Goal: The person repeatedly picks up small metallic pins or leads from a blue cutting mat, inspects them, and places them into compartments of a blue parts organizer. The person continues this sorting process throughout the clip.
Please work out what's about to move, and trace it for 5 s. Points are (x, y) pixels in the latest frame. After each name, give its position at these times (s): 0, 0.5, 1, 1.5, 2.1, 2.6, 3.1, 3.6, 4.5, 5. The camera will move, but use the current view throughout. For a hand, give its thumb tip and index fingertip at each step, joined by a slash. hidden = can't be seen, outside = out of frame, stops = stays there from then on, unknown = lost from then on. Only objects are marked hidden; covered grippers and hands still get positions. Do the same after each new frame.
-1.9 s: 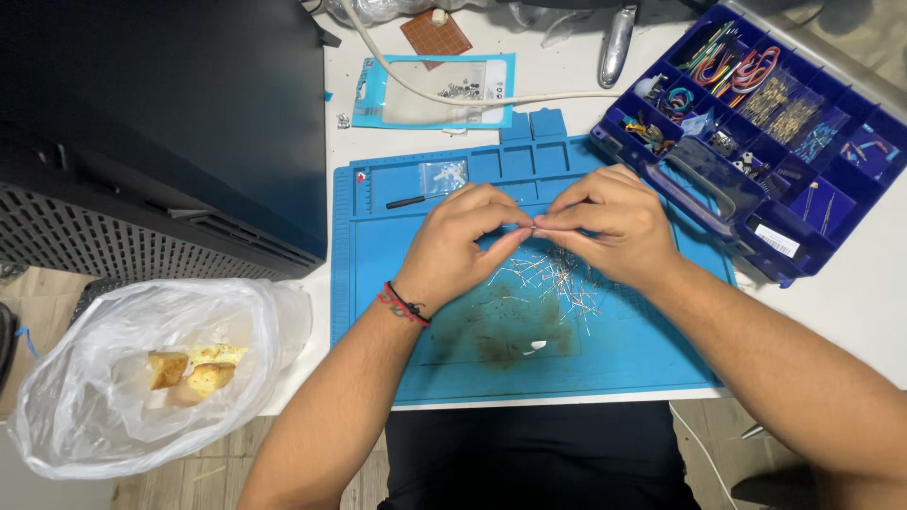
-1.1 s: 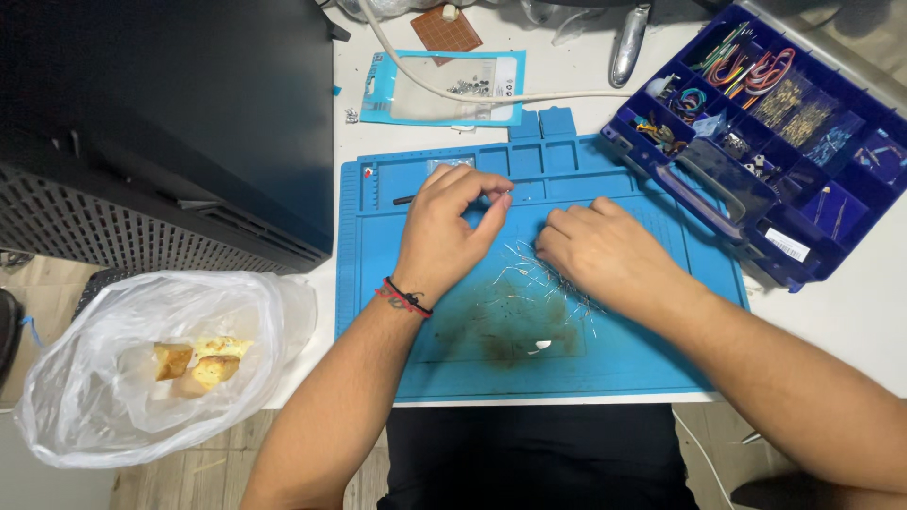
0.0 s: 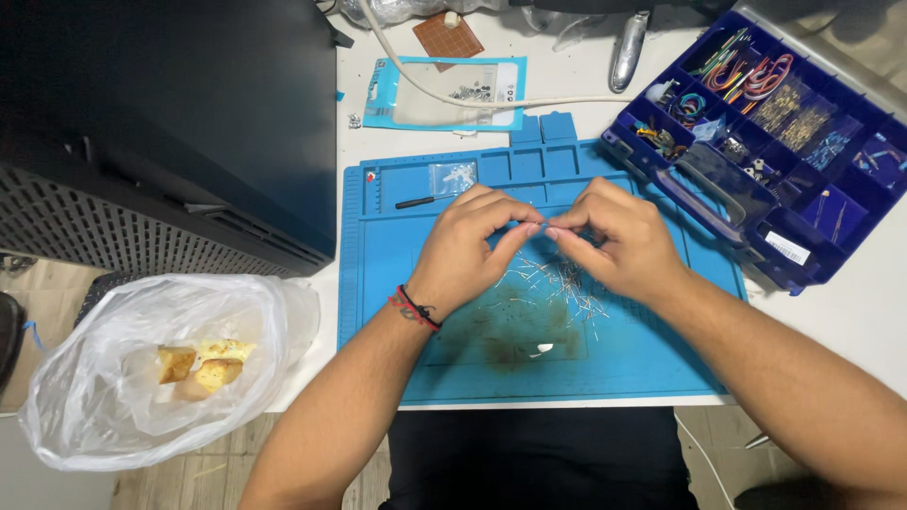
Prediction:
left hand: (534, 225)/(541, 221) (534, 224)/(542, 219) (539, 235)/(544, 228) (539, 235)/(542, 232) (538, 229)/(536, 230) (535, 228)/(545, 220) (536, 229)/(552, 220) (539, 232)/(557, 225) (548, 238)/(544, 224) (539, 228)/(535, 218)
right hand: (549, 230)/(554, 225) (550, 221)/(552, 217) (550, 224)/(560, 222) (549, 235)/(559, 228) (550, 227)/(552, 222) (556, 223)/(558, 218) (553, 222)/(560, 219) (553, 226)/(556, 219) (861, 80)/(880, 62) (874, 72)/(891, 53)

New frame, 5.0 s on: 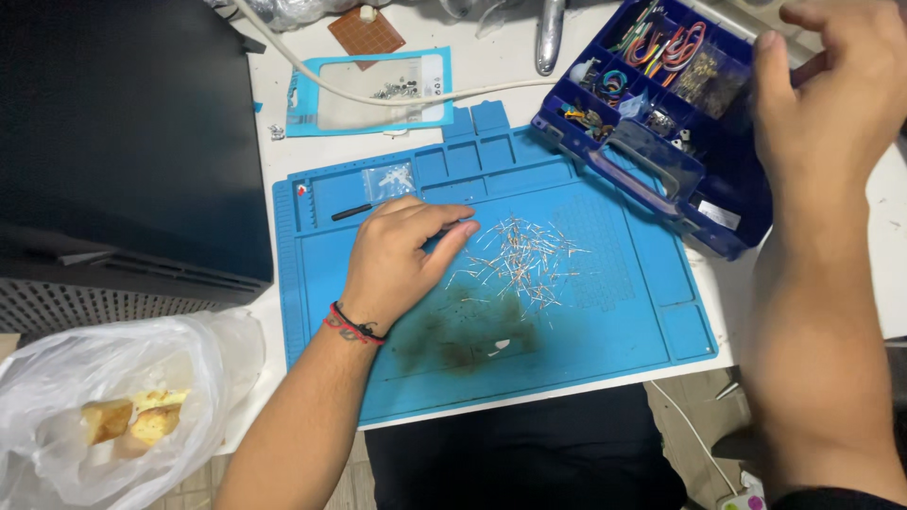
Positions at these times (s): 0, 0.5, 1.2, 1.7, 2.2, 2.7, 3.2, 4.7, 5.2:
left hand: (474, 228)/(470, 218) (457, 250)/(466, 237) (463, 255)/(454, 253) (486, 243)/(483, 237) (486, 238)/(491, 230) (482, 245)/(486, 243) (483, 242)/(485, 242) (484, 245)/(494, 239) (487, 245)/(492, 242)
right hand: (774, 37)/(787, 16) (496, 281)/(500, 246) (496, 270)/(498, 249) (494, 243)/(501, 239) (499, 234)/(498, 232) (498, 232)/(498, 235) (496, 235)/(491, 236) (503, 231)/(505, 232) (502, 231)/(504, 232)

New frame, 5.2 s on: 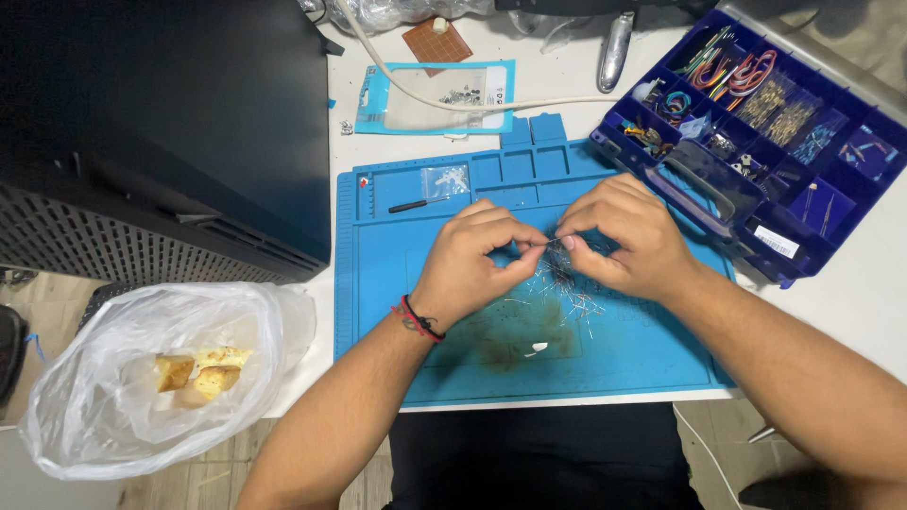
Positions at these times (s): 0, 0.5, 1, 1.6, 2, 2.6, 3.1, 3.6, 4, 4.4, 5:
left hand: (542, 246)/(547, 244) (542, 249)/(546, 246) (539, 238)/(540, 234) (550, 241)/(546, 230) (549, 244)/(551, 236) (546, 244)/(547, 233) (542, 236)/(543, 232) (539, 236)/(542, 233) (540, 233)/(543, 231) (542, 237)/(547, 237) (498, 198)/(490, 177)
right hand: (558, 235)/(559, 236) (555, 238)/(562, 239) (555, 242)/(561, 219) (553, 237)/(557, 233) (555, 233)/(555, 228) (558, 231)/(558, 231) (562, 229)/(562, 227) (562, 232)/(566, 230) (557, 228)/(563, 226) (563, 234)/(569, 232) (531, 274)/(540, 250)

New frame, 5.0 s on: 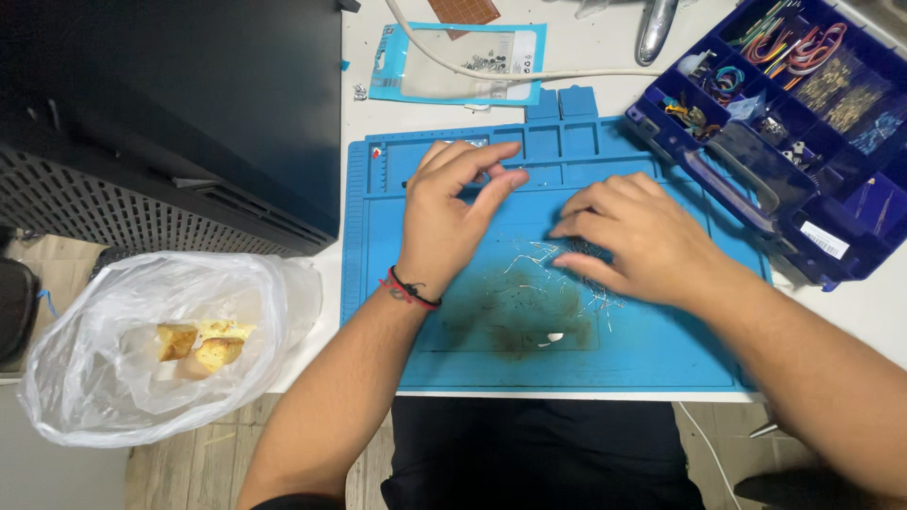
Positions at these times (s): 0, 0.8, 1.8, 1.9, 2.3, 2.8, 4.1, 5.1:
left hand: (523, 175)/(516, 151) (543, 194)/(542, 182) (564, 219)/(566, 211) (568, 220)/(570, 212) (566, 215)/(570, 213) (565, 213)/(564, 212) (565, 222)/(569, 212) (560, 227)/(571, 218)
right hand: (553, 259)/(564, 234) (562, 240)/(572, 235) (579, 214)/(581, 209) (581, 212)/(586, 209) (581, 217)/(581, 216) (578, 219)/(585, 218) (577, 216)/(575, 215) (575, 218)/(574, 220)

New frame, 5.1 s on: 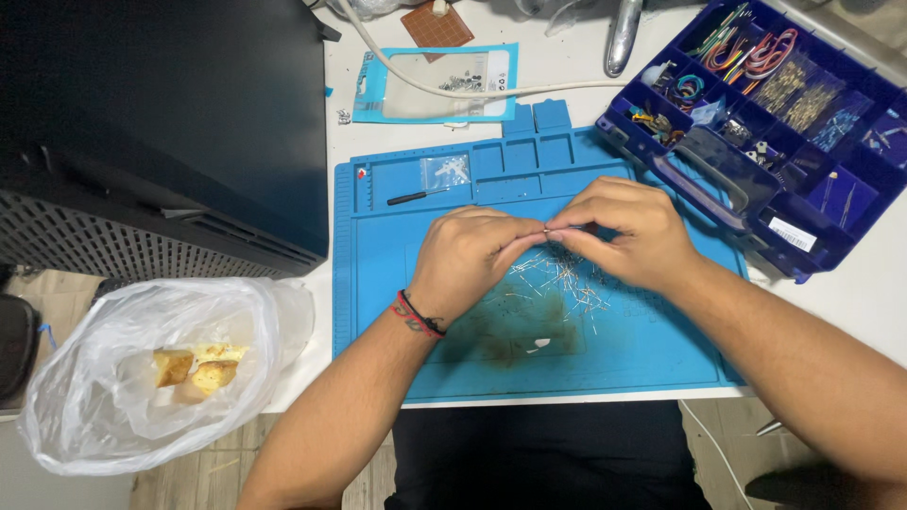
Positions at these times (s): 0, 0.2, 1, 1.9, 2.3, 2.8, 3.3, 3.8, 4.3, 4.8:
thin metal component lead: hidden hidden hidden hidden hidden hidden hidden hidden (524, 256) (532, 227)
left hand: (537, 236)/(547, 227) (541, 241)/(550, 234) (534, 226)/(532, 198) (467, 218)/(459, 211) (432, 235)/(442, 226) (467, 250)/(468, 261) (471, 251)/(459, 251) (460, 186)/(469, 177) (487, 203)/(490, 201) (501, 216)/(508, 207)
right hand: (550, 227)/(549, 229) (552, 234)/(556, 235) (853, 113)/(861, 57) (856, 107)/(841, 57) (884, 99)/(859, 44) (788, 115)/(745, 90) (540, 252)/(525, 250) (500, 266)/(515, 264) (513, 233)/(515, 232) (532, 221)/(534, 222)

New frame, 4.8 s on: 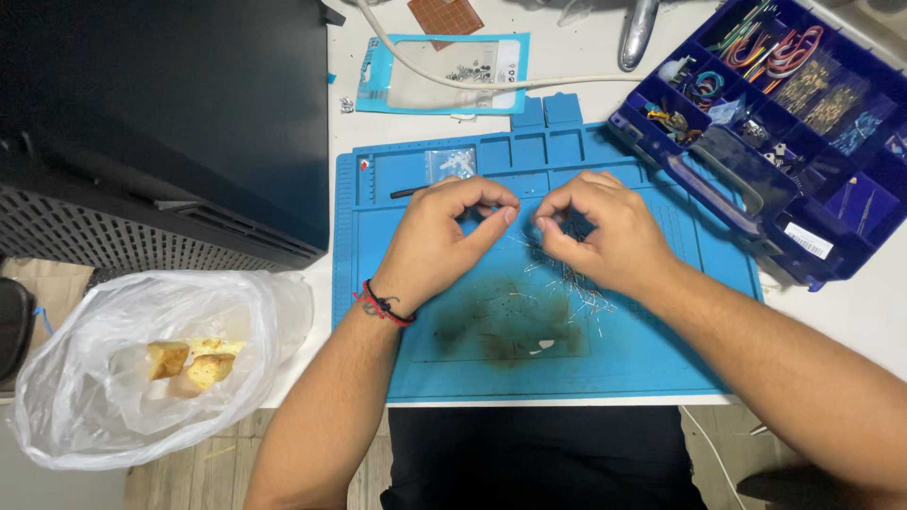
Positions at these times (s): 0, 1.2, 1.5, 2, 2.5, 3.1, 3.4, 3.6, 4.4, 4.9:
thin metal component lead: (540, 225) (542, 206) (543, 204) (541, 208) (547, 210) (542, 208) (541, 205) (543, 205) (541, 210) hidden
left hand: (509, 214)/(517, 205) (529, 207)/(536, 204) (534, 208)/(535, 206) (527, 207)/(527, 211) (527, 209)/(530, 210) (528, 213)/(537, 206) (530, 207)/(535, 200) (530, 209)/(536, 202) (529, 214)/(534, 207) (486, 181)/(490, 160)
right hand: (540, 219)/(542, 221) (547, 212)/(544, 203) (549, 201)/(552, 197) (547, 202)/(550, 200) (551, 206)/(557, 206) (544, 202)/(547, 203) (545, 202)/(550, 198) (547, 202)/(550, 199) (545, 208)/(547, 206) (549, 232)/(529, 231)

